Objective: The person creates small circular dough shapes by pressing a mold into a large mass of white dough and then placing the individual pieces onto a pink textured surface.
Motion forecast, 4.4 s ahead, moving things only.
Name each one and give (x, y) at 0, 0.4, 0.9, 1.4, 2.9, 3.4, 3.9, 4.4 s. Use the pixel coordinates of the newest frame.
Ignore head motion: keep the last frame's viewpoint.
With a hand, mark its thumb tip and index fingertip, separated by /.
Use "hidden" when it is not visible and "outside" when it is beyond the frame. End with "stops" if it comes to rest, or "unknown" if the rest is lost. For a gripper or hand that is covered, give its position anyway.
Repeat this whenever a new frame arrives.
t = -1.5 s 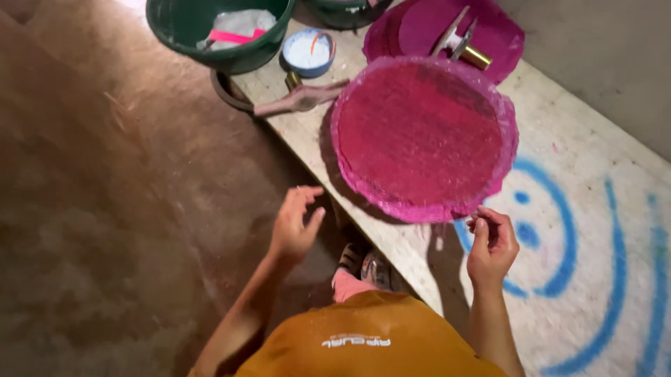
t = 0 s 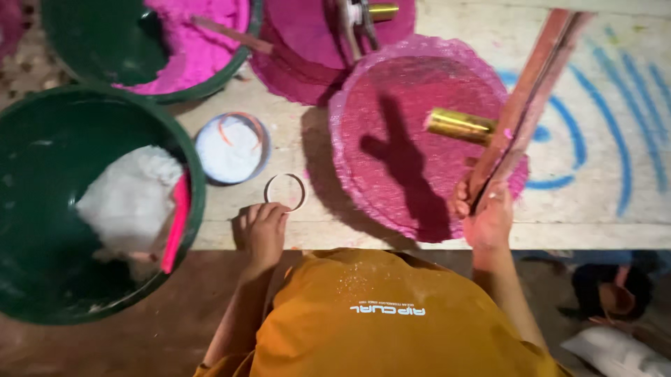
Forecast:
dark wooden dough press with brass nozzle: (511, 124) (556, 108) (530, 77) (527, 60) stops
flour-dusted wooden dough press with white plunger: (356, 19) (356, 19) (356, 19) (356, 19) (404, 119) (375, 127) (382, 119) (404, 112)
white plastic ring mold: (284, 193) (384, 154) (371, 107) stops
round pink mesh mat stack: (421, 141) (421, 141) (444, 143) (444, 139) (413, 132) stops
left hand: (287, 218)/(287, 214) (379, 184)/(385, 172) (384, 179)/(394, 176) (382, 181)/(393, 174) (302, 91)/(337, 69) (262, 103)/(295, 108) (280, 87)/(305, 97) (301, 85)/(330, 88)
right hand: (511, 185)/(474, 175) (544, 165)/(523, 148) (532, 106)/(552, 95) (494, 18)/(500, 9) (473, 116)/(449, 150) (416, 123)/(436, 152) (417, 118)/(413, 115) (442, 110)/(455, 117)

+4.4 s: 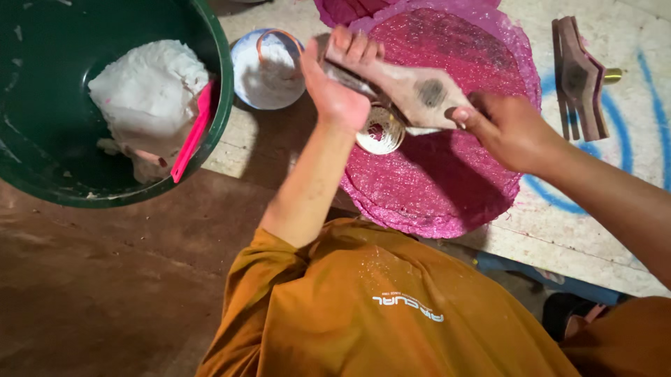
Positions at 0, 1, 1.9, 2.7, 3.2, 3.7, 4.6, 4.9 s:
flour-dusted wooden dough press with white plunger: (417, 99) (453, 201) (357, 156) (239, 100) (192, 113) (183, 118) outside outside
wooden spatula stick with white dough: (142, 155) (142, 155) (142, 155) (142, 155) (142, 155) (142, 155) (135, 170) (147, 155)
small white dough ring: (379, 131) (379, 131) (379, 131) (350, 132) (332, 133) (344, 134) hidden hidden
left hand: (308, 35)/(339, 47) (436, 219)/(473, 159) (331, 198)/(359, 186) (265, 121)/(246, 98) (226, 117)/(192, 82) (214, 121)/(176, 89) outside outside
right hand: (457, 111)/(471, 123) (510, 243)/(560, 200) (457, 99)/(451, 77) (283, 146)/(276, 120) (323, 141)/(317, 109) (341, 136)/(339, 121) (43, 203)/(61, 188) (74, 170)/(71, 163)

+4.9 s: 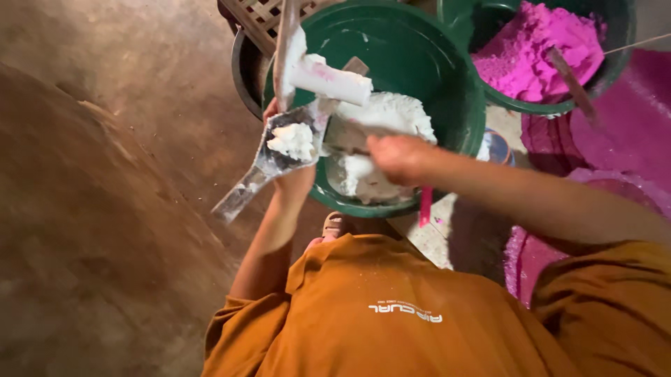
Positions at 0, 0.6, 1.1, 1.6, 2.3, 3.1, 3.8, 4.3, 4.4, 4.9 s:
flour-dusted wooden dough press with white plunger: (295, 124) (291, 118) (344, 115) (363, 136) (355, 115) (348, 67) (309, 25) (564, 207) (580, 237) outside
wooden spatula stick with white dough: (354, 152) (383, 173) (455, 144) (391, 156) (408, 121) (381, 133) (365, 151) stops
left hand: (317, 126)/(284, 100) (316, 121)/(285, 97) (351, 132)/(346, 105) (373, 157)/(375, 127) (348, 126)/(348, 84) (360, 83)/(350, 61) (328, 48)/(314, 32) (499, 242)/(529, 222) (518, 250)/(532, 225) (645, 317)/(647, 303)
right hand: (380, 157)/(373, 149) (419, 181)/(389, 163) (502, 155)/(482, 147) (434, 172)/(421, 155) (507, 149)/(484, 130) (406, 153)/(397, 114) (405, 175)/(387, 150) (634, 230)/outside outside outside

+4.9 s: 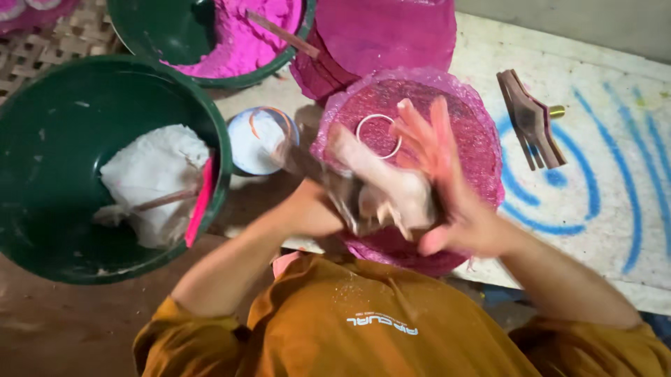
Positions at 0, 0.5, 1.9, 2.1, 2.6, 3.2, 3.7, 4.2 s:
flour-dusted wooden dough press with white plunger: (377, 194) (502, 135) (411, 167) (417, 158) (403, 166) (482, 139) (522, 147) (439, 139)
white plastic ring mold: (379, 136) (375, 128) (373, 182) (373, 182) (373, 182) (377, 176) (387, 135) (383, 136)
left hand: (374, 214)/(380, 198) (356, 122)/(352, 107) (319, 100)/(334, 101) (326, 86)/(345, 89) (312, 97)/(334, 102) (380, 209)/(371, 143) (388, 169)/(382, 100) (347, 41)/(392, 54)
right hand: (425, 241)/(422, 142) (530, 210)/(471, 160) (460, 177)/(448, 196) (462, 174)/(455, 181) (447, 176)/(445, 212) (541, 183)/(475, 163) (576, 200)/(488, 168) (486, 145)/(461, 180)

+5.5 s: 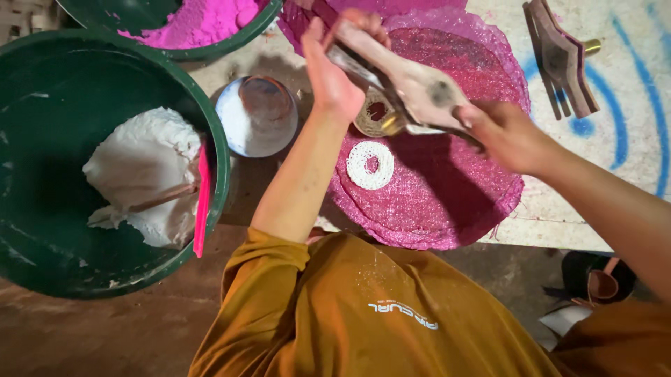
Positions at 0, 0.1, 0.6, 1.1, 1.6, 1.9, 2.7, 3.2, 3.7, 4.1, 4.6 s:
flour-dusted wooden dough press with white plunger: (419, 96) (459, 94) (561, 132) (482, 257) (408, 359) (152, 289) outside outside outside (41, 228) (32, 213)
white plastic ring mold: (375, 112) (375, 112) (388, 96) (398, 90) stops
wooden spatula stick with white dough: (150, 203) (150, 203) (150, 203) (150, 203) (150, 203) (136, 203) (102, 202) (135, 216) (173, 232) (88, 208) (20, 238)
left hand: (316, 18)/(358, 26) (350, 41)/(384, 38) (400, 124)/(376, 54) (494, 284)/(532, 242) (355, 330)/(360, 301) (151, 343)/(185, 305) outside (1, 262)/outside outside (70, 256)/outside (78, 237)/(4, 195)
right hand: (466, 107)/(470, 140) (510, 108)/(495, 146) (597, 188)/(518, 184) (558, 254)/(579, 229) outside/(508, 323) (269, 80)/(251, 99) (111, 200)/(109, 194) (104, 196)/(105, 189) (185, 231)/(165, 237) (96, 209)/(77, 205) (39, 260)/(15, 251)

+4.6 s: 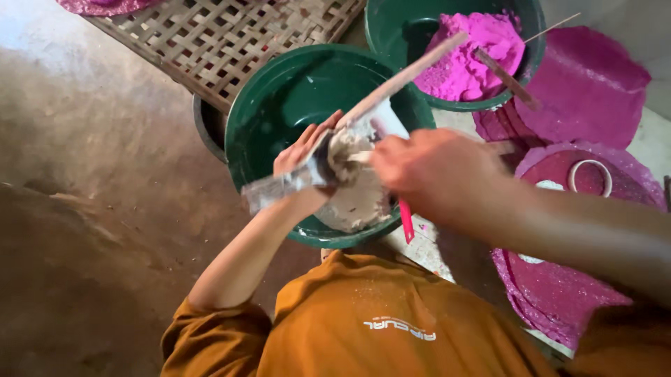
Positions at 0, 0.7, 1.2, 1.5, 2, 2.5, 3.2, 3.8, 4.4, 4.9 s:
flour-dusted wooden dough press with white plunger: (341, 145) (332, 153) (283, 108) (294, 101) (282, 97) (508, 237) (660, 257) outside (655, 245) (666, 227)
wooden spatula stick with white dough: (365, 157) (353, 169) (335, 160) (350, 132) (367, 189) stops
round pink mesh mat stack: (582, 243) (582, 243) (582, 243) (582, 243) (582, 243) (582, 243) (582, 243) (603, 233) (656, 241) (656, 241)
left hand: (349, 173)/(338, 127) (343, 175)/(340, 129) (300, 112)/(278, 92) (304, 118)/(298, 85) (304, 139)/(303, 116) (490, 261)/(495, 222) (613, 203)/(646, 169) (521, 209)/(498, 171) (610, 183)/(600, 152) (616, 150)/(648, 125)
right hand: (402, 176)/(393, 163) (381, 179)/(376, 167) (364, 186)/(348, 155) (370, 156)/(362, 132) (379, 171)/(378, 123) (594, 287)/(630, 227) outside/(648, 272) outside outside/(619, 274) outside/(657, 270)

